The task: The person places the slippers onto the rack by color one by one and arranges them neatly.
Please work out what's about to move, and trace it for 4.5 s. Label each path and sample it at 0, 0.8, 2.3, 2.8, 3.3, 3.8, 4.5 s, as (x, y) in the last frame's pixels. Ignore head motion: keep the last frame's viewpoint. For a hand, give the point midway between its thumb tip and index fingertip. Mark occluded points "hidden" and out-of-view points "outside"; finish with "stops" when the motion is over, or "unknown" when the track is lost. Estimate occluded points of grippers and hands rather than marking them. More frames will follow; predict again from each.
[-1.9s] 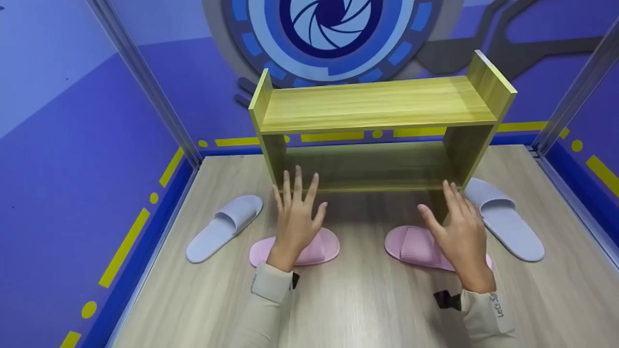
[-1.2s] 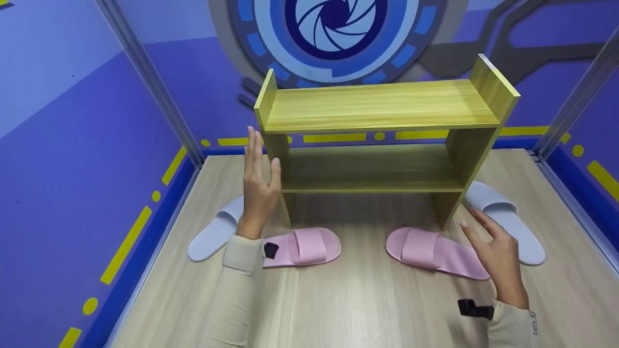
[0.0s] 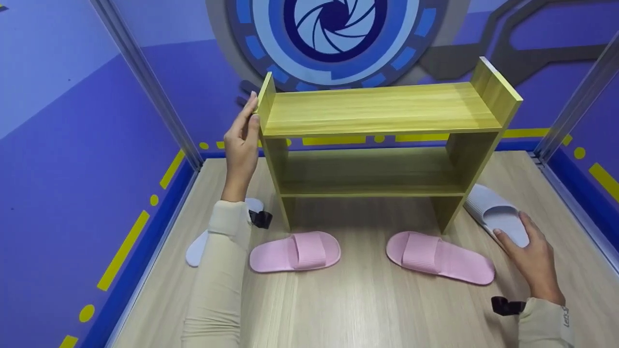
right hand: (512, 225) (517, 229) (521, 241) (522, 245) (524, 245) (528, 245) (545, 250)

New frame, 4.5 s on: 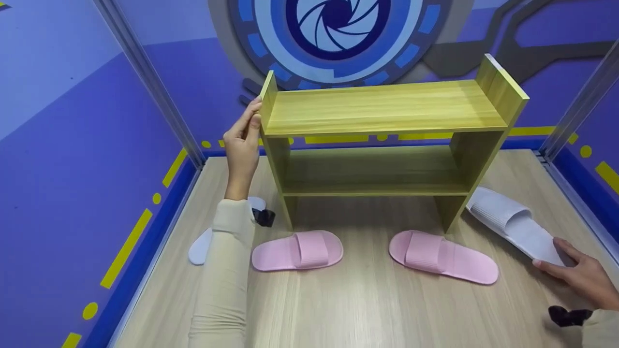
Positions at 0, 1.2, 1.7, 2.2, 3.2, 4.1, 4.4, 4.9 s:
white slipper: (517, 227) (525, 250) (521, 252) (509, 244) (477, 226) (459, 212) (455, 208) (444, 198)
right hand: (550, 250) (565, 264) (560, 261) (548, 254) (517, 236) (501, 222) (498, 218) (491, 210)

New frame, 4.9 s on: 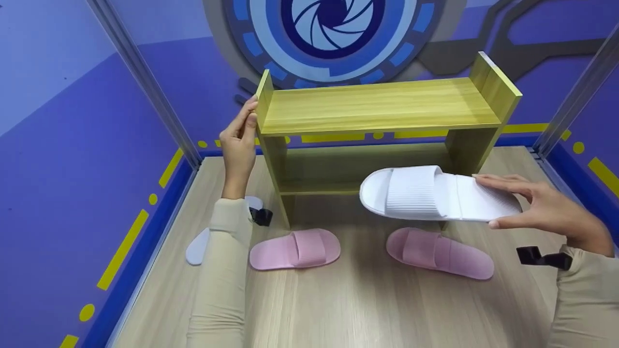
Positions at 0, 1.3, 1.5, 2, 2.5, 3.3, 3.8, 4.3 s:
white slipper: (440, 194) (431, 158) (429, 151) (425, 138) (426, 119) (414, 101) (407, 103) (407, 103)
right hand: (486, 206) (483, 175) (481, 171) (473, 164) (465, 149) (442, 129) (428, 135) (427, 137)

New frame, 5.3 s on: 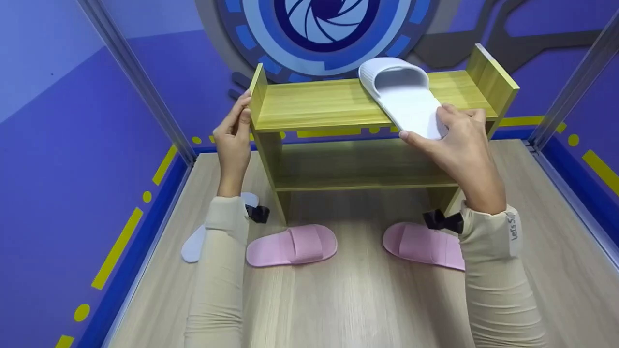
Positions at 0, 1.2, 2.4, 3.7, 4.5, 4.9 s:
white slipper: (199, 239) (199, 239) (199, 239) (199, 239) (221, 225) (222, 225)
left hand: (254, 107) (253, 106) (248, 147) (214, 227) (211, 244) (209, 246)
right hand: (420, 129) (407, 128) (452, 98) (510, 87) (508, 91) (507, 91)

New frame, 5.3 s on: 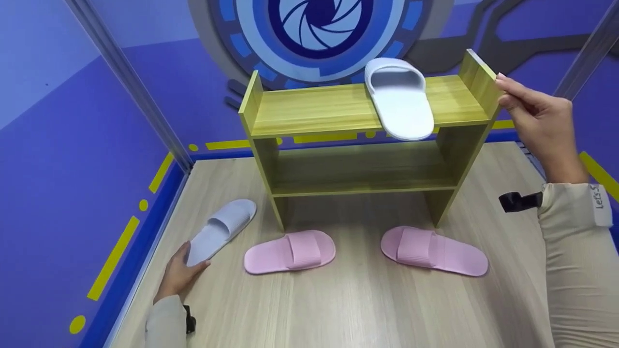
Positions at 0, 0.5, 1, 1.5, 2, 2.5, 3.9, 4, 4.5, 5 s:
white slipper: (220, 233) (219, 232) (215, 234) (214, 235) (221, 237) (231, 236) (274, 217) (275, 214) (283, 202) (291, 183)
left hand: (204, 255) (203, 255) (195, 255) (193, 253) (196, 252) (202, 253) (235, 231) (236, 229) (242, 218) (246, 206)

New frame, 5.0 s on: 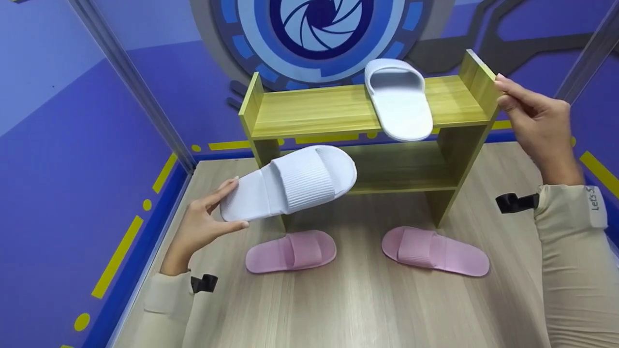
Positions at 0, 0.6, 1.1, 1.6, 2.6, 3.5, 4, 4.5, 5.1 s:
white slipper: (288, 184) (301, 162) (313, 145) (316, 129) (310, 122) (309, 126) (313, 119) (315, 114) (324, 109)
left hand: (247, 206) (259, 190) (274, 177) (280, 165) (284, 153) (277, 155) (289, 148) (300, 140) (313, 137)

